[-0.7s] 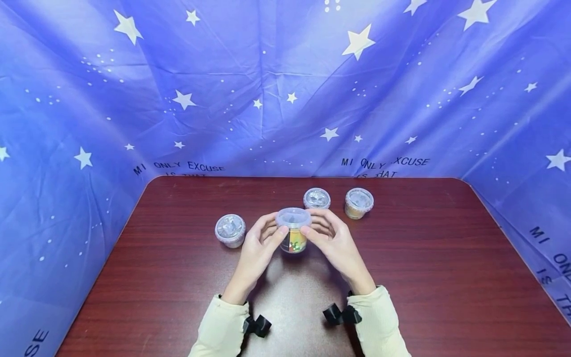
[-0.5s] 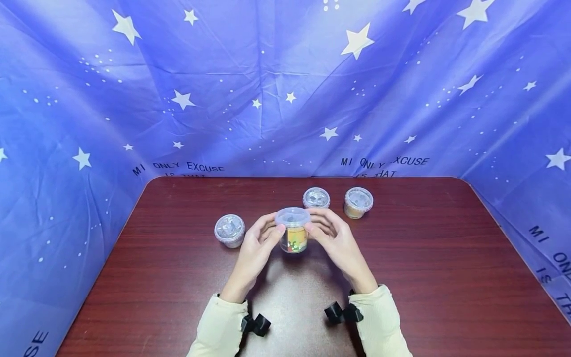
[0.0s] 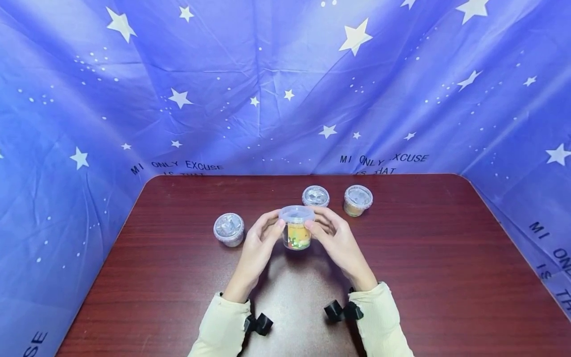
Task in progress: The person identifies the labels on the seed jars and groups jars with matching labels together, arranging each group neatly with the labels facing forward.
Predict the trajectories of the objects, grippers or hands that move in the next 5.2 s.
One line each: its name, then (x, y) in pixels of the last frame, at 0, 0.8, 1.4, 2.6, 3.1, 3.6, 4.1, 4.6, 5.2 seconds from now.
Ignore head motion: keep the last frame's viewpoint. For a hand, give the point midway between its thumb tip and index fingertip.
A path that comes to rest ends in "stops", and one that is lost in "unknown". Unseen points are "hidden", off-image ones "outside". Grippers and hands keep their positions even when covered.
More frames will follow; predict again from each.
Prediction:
clear seed jar with yellow label: (297, 227) (295, 229) (295, 227) (291, 230) (292, 231) (294, 229) (292, 229) (290, 229) (281, 219)
left hand: (288, 219) (289, 221) (291, 220) (290, 220) (291, 220) (289, 220) (287, 220) (286, 220) (278, 209)
right hand: (309, 216) (308, 218) (309, 217) (306, 219) (306, 218) (307, 218) (307, 217) (306, 216) (298, 207)

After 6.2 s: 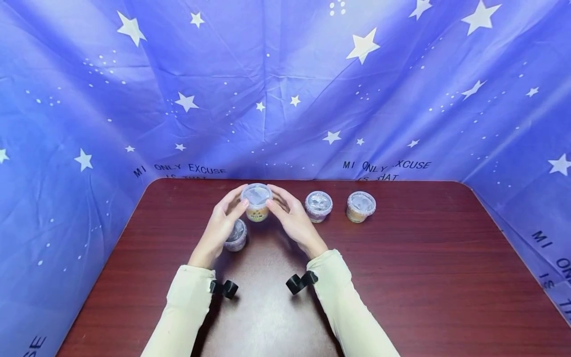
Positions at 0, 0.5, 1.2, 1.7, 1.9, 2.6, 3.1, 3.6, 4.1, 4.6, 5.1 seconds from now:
clear seed jar with yellow label: (257, 202) (245, 199) (238, 202) stops
left hand: (251, 193) (238, 191) (232, 195) (230, 198) (229, 198) (211, 185) (229, 190) (255, 200) (276, 205) (292, 201) (302, 201)
right hand: (270, 194) (257, 192) (249, 195) (247, 197) (247, 197) (249, 190) (261, 196) (281, 200) (302, 200) (331, 195) (335, 197)

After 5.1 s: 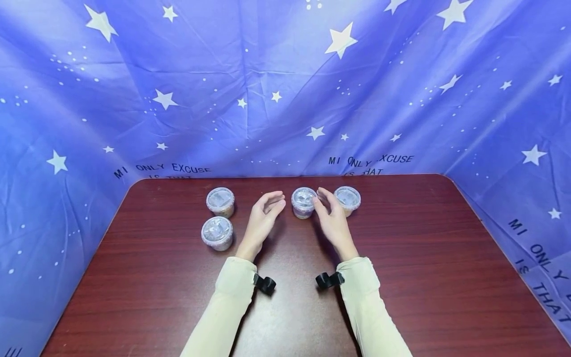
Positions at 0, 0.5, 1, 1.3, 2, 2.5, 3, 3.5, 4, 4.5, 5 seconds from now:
clear seed jar with purple label: (303, 202) (303, 202) (304, 201) (304, 201) (297, 203) (294, 212) (289, 220) stops
left hand: (287, 198) (294, 197) (299, 198) (298, 197) (290, 195) (286, 201) (283, 208) (282, 214) (287, 215) stops
right hand: (320, 193) (320, 196) (317, 196) (316, 195) (311, 196) (308, 203) (306, 207) stops

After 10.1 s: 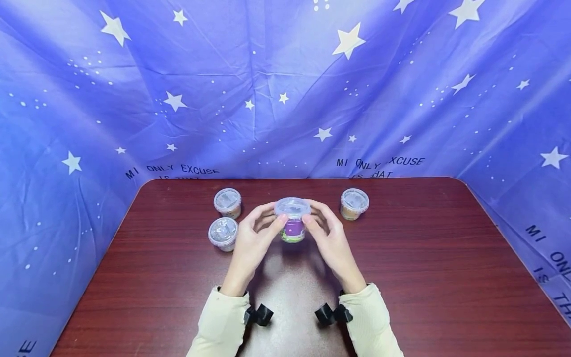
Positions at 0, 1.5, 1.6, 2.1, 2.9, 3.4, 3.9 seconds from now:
clear seed jar with purple label: (293, 220) (292, 221) (291, 222) (290, 223) (289, 226) (275, 229) (273, 229)
left hand: (287, 212) (291, 212) (289, 211) (288, 212) (287, 216) (270, 221) (267, 224)
right hand: (307, 211) (308, 208) (308, 208) (305, 212) (304, 216) (288, 220) (285, 225)

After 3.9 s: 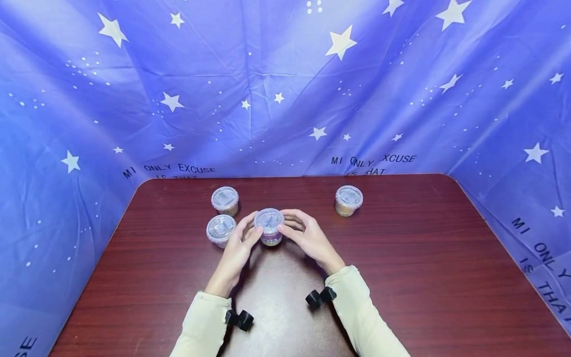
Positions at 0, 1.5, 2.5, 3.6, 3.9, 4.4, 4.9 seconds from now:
left hand: (263, 221) (263, 217) (304, 212) (335, 200) (339, 195) (343, 198) (345, 200)
right hand: (282, 221) (289, 220) (334, 214) (373, 196) (372, 193) (368, 195) (362, 197)

